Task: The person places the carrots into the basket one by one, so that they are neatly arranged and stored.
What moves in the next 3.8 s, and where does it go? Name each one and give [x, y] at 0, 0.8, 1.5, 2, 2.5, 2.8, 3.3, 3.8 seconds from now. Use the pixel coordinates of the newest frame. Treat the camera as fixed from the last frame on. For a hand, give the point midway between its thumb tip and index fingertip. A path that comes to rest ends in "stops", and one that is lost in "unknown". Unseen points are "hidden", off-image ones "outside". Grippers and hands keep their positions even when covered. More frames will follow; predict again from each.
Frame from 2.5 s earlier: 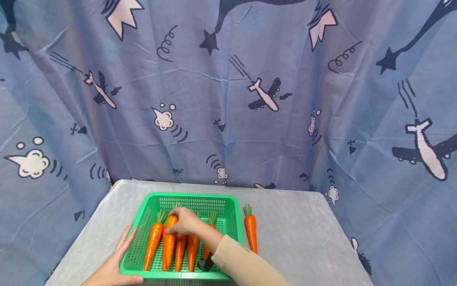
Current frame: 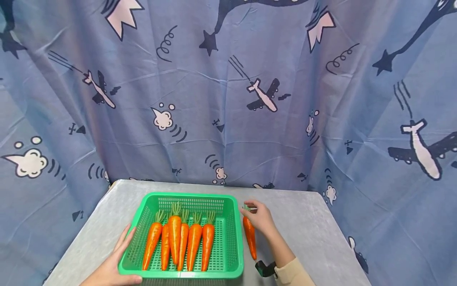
orange carrot with green top: [250, 234] [249, 232] [251, 214] [236, 205] [216, 205] [207, 208] [194, 216] [186, 229]
right hand: [250, 206] [252, 222] [256, 202] [241, 193] [222, 192] [212, 196] [198, 205] [192, 219]

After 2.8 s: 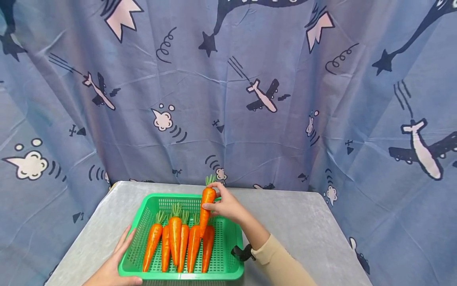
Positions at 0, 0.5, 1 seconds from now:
orange carrot with green top: [206, 209] [193, 217] [187, 231]
right hand: [212, 197] [198, 206] [192, 220]

